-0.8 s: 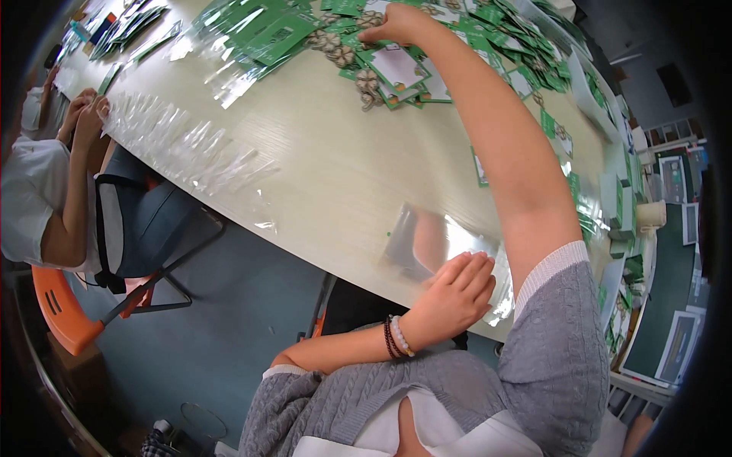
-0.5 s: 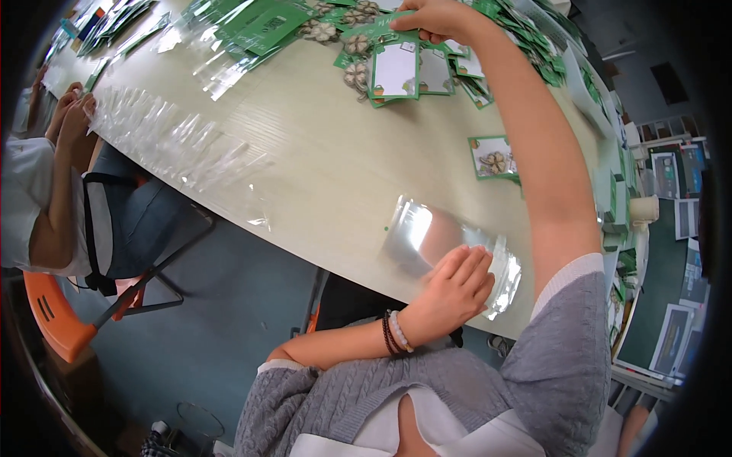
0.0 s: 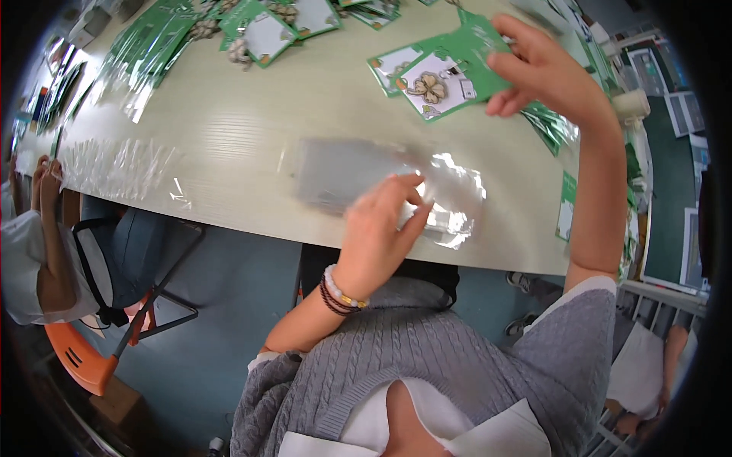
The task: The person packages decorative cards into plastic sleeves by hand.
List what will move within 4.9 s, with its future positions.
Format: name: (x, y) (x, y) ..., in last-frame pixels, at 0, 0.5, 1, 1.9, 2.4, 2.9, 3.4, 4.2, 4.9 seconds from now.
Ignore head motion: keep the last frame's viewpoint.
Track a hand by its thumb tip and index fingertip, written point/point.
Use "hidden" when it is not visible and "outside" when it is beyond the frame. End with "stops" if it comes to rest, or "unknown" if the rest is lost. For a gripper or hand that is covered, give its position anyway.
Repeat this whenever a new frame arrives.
green card with clover keychain: (455, 71) (476, 194) (480, 189) (464, 201) (473, 199) (465, 204) (474, 200) (447, 200) (475, 192)
clear plastic sleeve: (383, 183) (385, 182) (396, 186) (396, 186) (396, 187) (394, 186) (397, 187) (422, 184) (445, 195)
left hand: (424, 208)/(424, 197) (425, 195)/(409, 198) (424, 176)/(409, 183) (431, 187)/(416, 191) (432, 190)/(420, 194) (430, 191)/(421, 184) (430, 188)/(424, 150) (448, 206)/(452, 167) (470, 212)/(470, 169)
right hand: (485, 58)/(477, 53) (519, 182)/(504, 176) (532, 204)/(522, 170) (512, 227)/(507, 192) (517, 228)/(513, 195) (508, 231)/(504, 198) (520, 231)/(517, 198) (493, 208)/(479, 180) (509, 184)/(493, 163)

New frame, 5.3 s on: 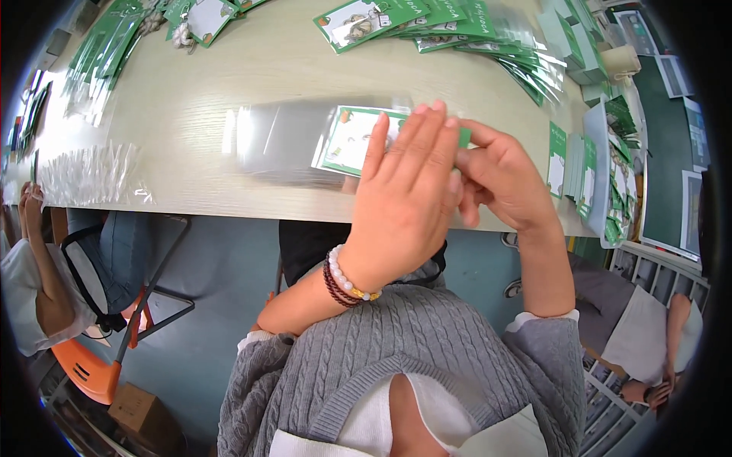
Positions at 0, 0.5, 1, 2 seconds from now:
green card with clover keychain: (395, 144) (418, 38) (393, 19) (370, 25)
clear plastic sleeve: (391, 145) (431, 43) (406, 16) (373, 24)
left hand: (445, 174)/(442, 117) (467, 211)/(493, 153) (443, 203)/(453, 140) (415, 197)/(403, 155)
right hand: (456, 148)/(432, 133) (484, 69)/(477, 44) outside/(451, 5) (184, 1)/outside

